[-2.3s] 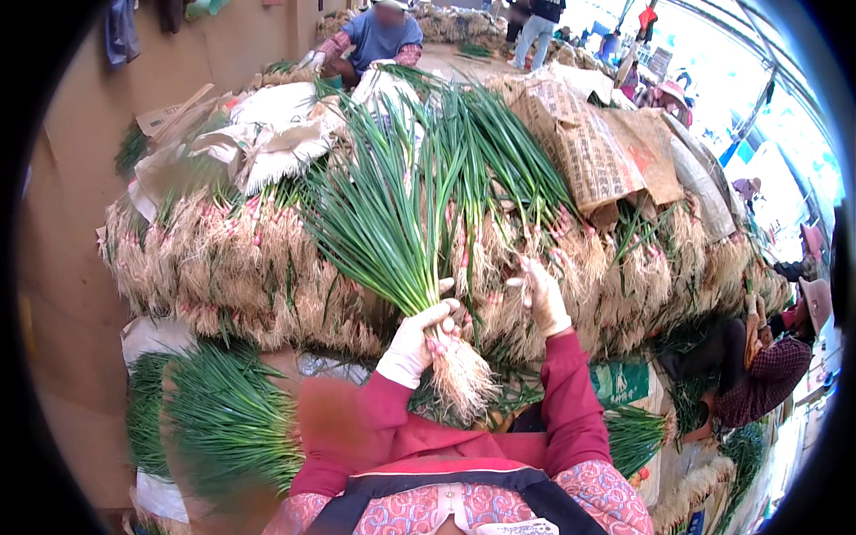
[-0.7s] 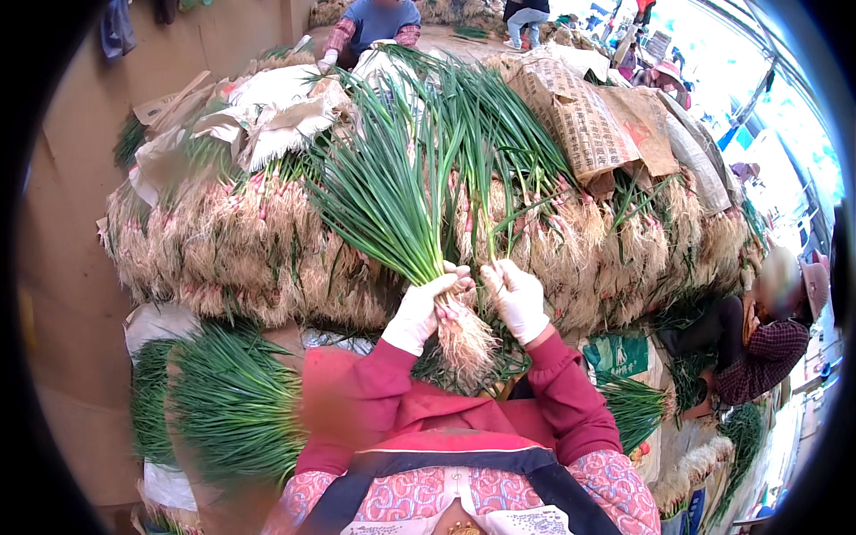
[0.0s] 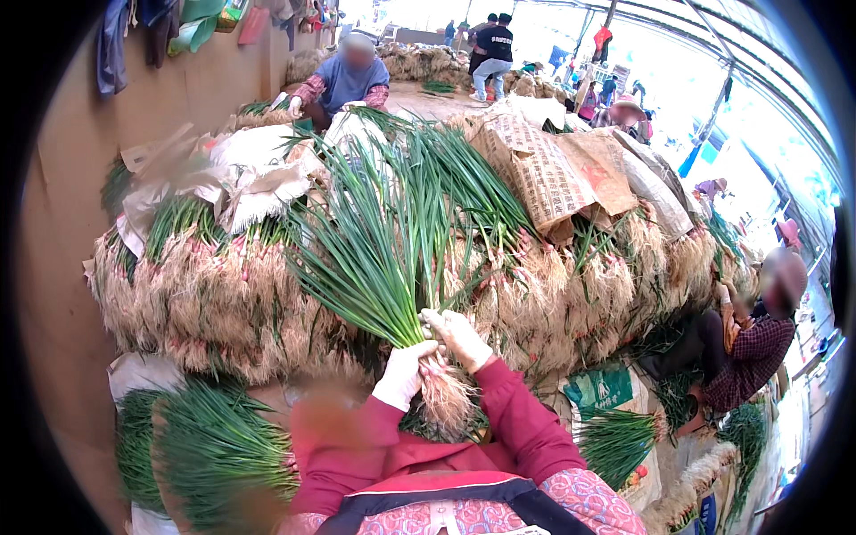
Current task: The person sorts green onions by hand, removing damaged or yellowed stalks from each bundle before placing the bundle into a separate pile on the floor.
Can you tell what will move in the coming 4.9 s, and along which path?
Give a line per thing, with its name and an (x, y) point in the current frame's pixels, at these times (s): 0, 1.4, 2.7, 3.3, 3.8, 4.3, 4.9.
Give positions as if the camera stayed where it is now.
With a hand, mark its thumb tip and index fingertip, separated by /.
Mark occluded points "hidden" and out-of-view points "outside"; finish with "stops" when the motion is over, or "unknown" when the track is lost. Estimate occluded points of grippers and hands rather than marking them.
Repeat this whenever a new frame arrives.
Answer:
large bunch of green onions: (381, 288) (374, 319) (379, 310) (378, 303) stops
left hand: (430, 342)/(429, 335) (414, 362)/(413, 353) (423, 357)/(427, 342) (426, 364)/(427, 357) (421, 362)/(418, 354) (423, 353)/(419, 343) (427, 346)/(426, 327)
right hand: (432, 312)/(426, 323) (420, 334)/(424, 349) (448, 316)/(456, 318) (435, 331)/(427, 335) (424, 339)/(426, 345) (458, 308)/(460, 320) (479, 247)/(484, 239)

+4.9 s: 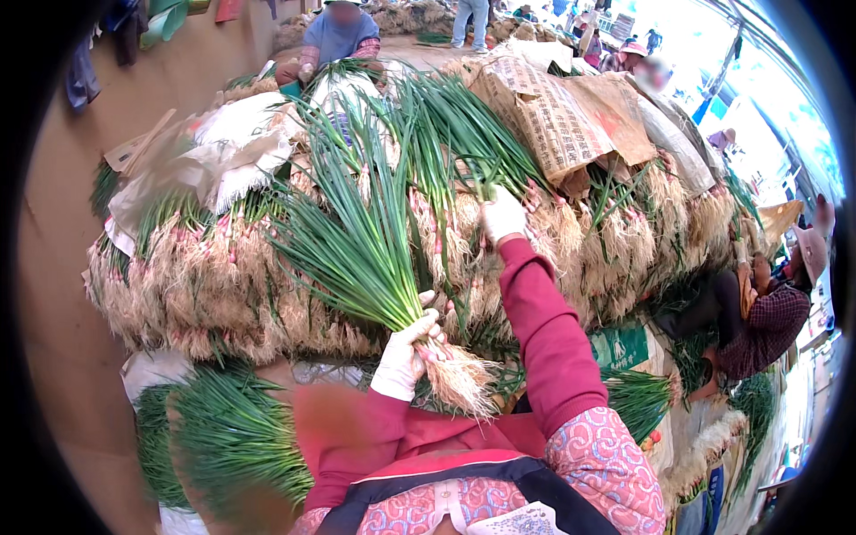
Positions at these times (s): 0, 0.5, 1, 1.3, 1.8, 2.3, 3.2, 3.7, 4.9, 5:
large bunch of green onions: (372, 270) (377, 270) (374, 271) (375, 272) (382, 277) (385, 281) (381, 282) (390, 281) (364, 275) (372, 277)
left hand: (429, 319)/(428, 296) (433, 322)/(431, 299) (433, 321)/(432, 299) (435, 319)/(434, 300) (440, 321)/(437, 310) (445, 330)/(443, 319) (442, 330)/(450, 321) (445, 336)/(452, 326) (422, 328)/(424, 298) (428, 325)/(431, 299)
right hand: (483, 202)/(488, 193) (525, 188)/(525, 196) (517, 221)/(514, 215) (525, 197)/(529, 190) (467, 307)/(466, 312) (439, 303)/(438, 313) (452, 308)/(446, 318) (449, 292)/(440, 301) (493, 236)/(500, 241) (496, 235)/(500, 239)

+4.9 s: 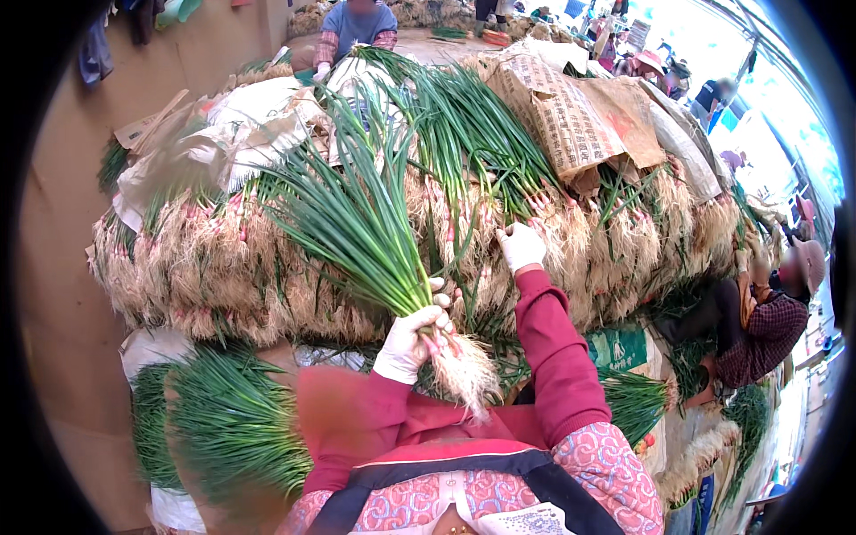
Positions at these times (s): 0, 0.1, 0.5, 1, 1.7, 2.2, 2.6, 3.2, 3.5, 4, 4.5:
large bunch of green onions: (379, 257) (385, 259) (395, 265) (401, 270) (407, 270) (340, 262) (398, 260) (409, 271) (411, 273) (396, 289) (317, 240)
left hand: (433, 312)/(435, 283) (439, 310)/(442, 284) (456, 313)/(454, 298) (460, 321)/(461, 324) (461, 322)/(465, 311) (399, 311)/(403, 275) (454, 313)/(459, 294) (470, 323)/(471, 316) (465, 331)/(464, 318) (445, 343)/(444, 331) (402, 288)/(391, 250)
right hand: (503, 229)/(510, 234) (507, 228)/(510, 232) (479, 315)/(480, 311) (459, 316)/(459, 313) (471, 292)/(460, 295) (518, 233)/(520, 220) (528, 222)/(530, 217) (484, 300)/(476, 312) (470, 297)/(456, 298) (479, 301)/(489, 309) (533, 209)/(562, 197)

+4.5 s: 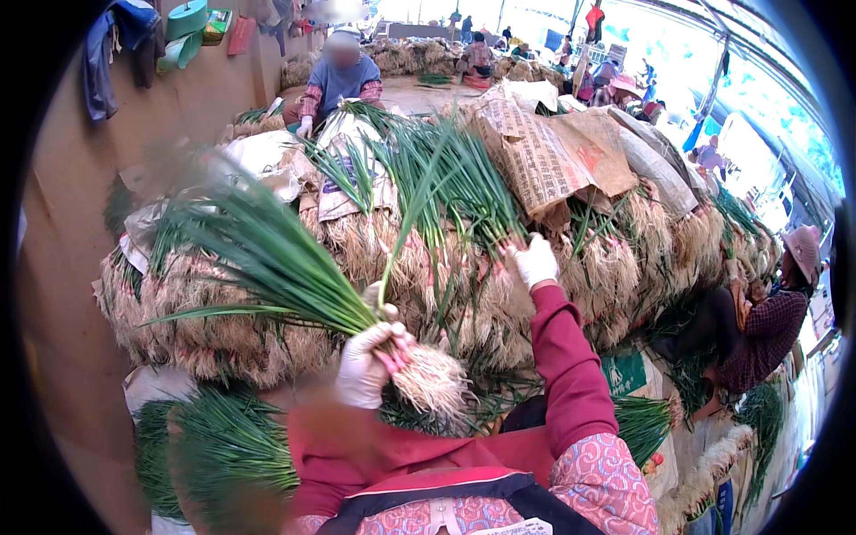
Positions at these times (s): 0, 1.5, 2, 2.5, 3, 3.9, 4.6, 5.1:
large bunch of green onions: (308, 288) (346, 309) (351, 314) stops
left hand: (384, 328)/(373, 296) (401, 347)/(401, 326) (414, 350)/(413, 343) (415, 353)/(417, 347) (411, 348)/(406, 338) (405, 345)/(404, 323) stops
right hand: (512, 248)/(539, 234) (471, 259)/(478, 259) (429, 348)/(433, 350) (401, 325)/(402, 335) (421, 311)/(431, 321) (513, 245)/(520, 241) (535, 247)/(533, 240) (500, 240)/(502, 246)

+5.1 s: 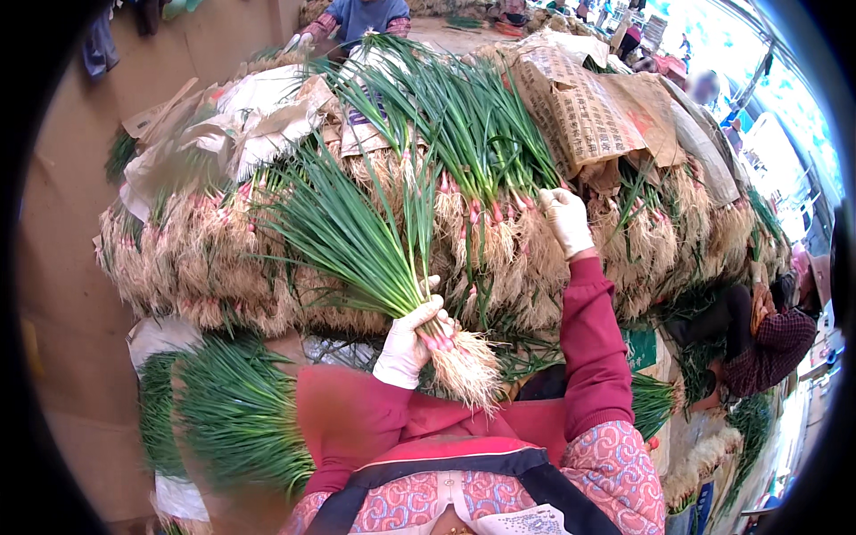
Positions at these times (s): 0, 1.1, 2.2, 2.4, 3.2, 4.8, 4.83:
large bunch of green onions: (374, 265) (386, 272) (399, 261) (402, 253) (153, 410) (201, 374) (194, 368)
left hand: (432, 302)/(432, 279) (451, 317)/(454, 312) (472, 302)/(482, 308) (474, 303)/(484, 308) (217, 424)/(206, 392) (231, 362)/(238, 336) (226, 361)/(234, 335)
right hand: (540, 192)/(540, 200) (455, 285)/(459, 297) (482, 258)/(470, 251) (478, 255)/(474, 256) (350, 319)/(348, 316) (267, 386)/(253, 372) (264, 384)/(250, 368)

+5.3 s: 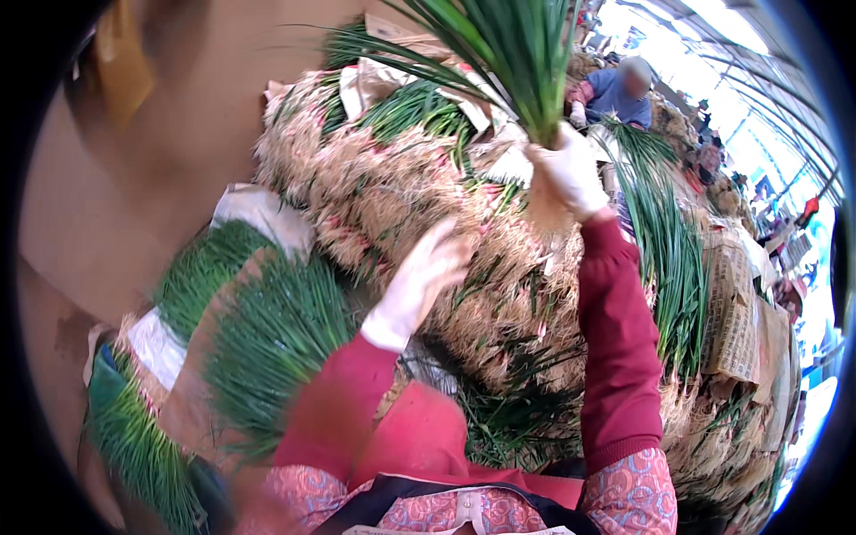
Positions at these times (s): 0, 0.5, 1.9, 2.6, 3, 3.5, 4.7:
large bunch of green onions: (532, 80) (485, 145) (522, 173) stops
small bunch of green onions: hidden hidden (639, 299) (589, 330) (571, 317) (571, 335) (586, 351)
left hand: (448, 260)/(443, 225) (408, 344)/(411, 321) (581, 361)/(583, 355) (558, 366)/(564, 375) (552, 349)/(564, 357) (571, 367)/(572, 366) (592, 390)/(600, 379)
right hand: (522, 149)/(523, 123) (505, 184)/(519, 178) (627, 347)/(631, 344) (584, 363)/(571, 361) (584, 378)/(580, 378) (579, 380)/(571, 385) (659, 364)/(653, 368)

